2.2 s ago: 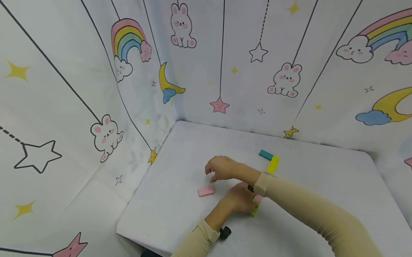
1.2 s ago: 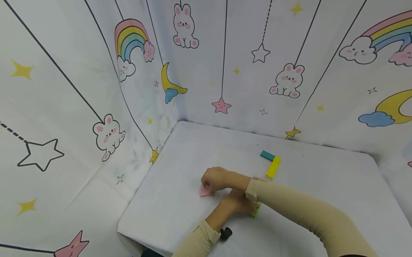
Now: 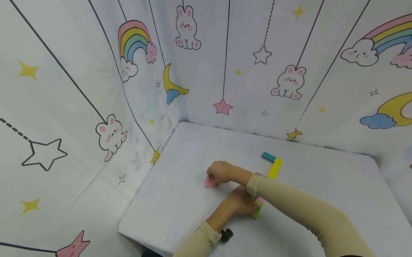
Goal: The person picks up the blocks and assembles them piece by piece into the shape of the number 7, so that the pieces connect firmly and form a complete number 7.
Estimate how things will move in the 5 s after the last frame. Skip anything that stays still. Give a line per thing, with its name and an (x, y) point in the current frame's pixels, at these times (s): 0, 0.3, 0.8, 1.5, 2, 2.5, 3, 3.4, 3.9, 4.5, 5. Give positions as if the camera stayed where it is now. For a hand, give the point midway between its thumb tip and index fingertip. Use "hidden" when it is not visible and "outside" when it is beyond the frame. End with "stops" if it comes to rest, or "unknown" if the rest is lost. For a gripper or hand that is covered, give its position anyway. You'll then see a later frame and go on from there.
pink rectangular block: (210, 182) (214, 177) (218, 170) (223, 162) (228, 156) (231, 154) (235, 152) (239, 151) (242, 150) (244, 149) (247, 148)
right hand: (214, 184) (216, 177) (220, 171) (226, 162) (232, 157) (234, 155) (240, 153) (244, 152) (245, 153) (248, 151) (252, 148)

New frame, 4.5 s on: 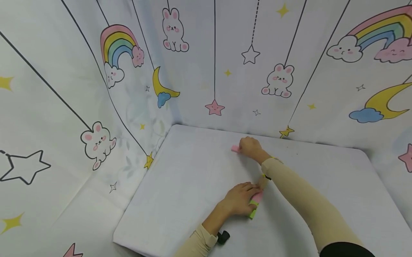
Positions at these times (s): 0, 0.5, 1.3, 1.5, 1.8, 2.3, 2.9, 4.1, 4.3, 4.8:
pink rectangular block: (237, 149) (240, 148) (245, 148) (246, 148) (247, 148) (249, 149) stops
right hand: (242, 151) (245, 148) (250, 149) (252, 149) (253, 150) (255, 151) (256, 152) (256, 152) (256, 151) (259, 148)

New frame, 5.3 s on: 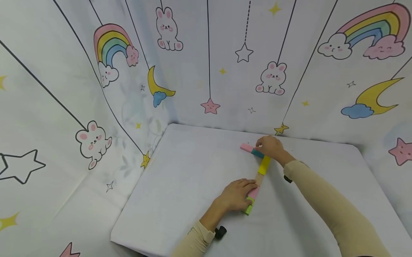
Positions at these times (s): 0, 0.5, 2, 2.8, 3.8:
right hand: (258, 149) (258, 150) (257, 153) (262, 156) (264, 157)

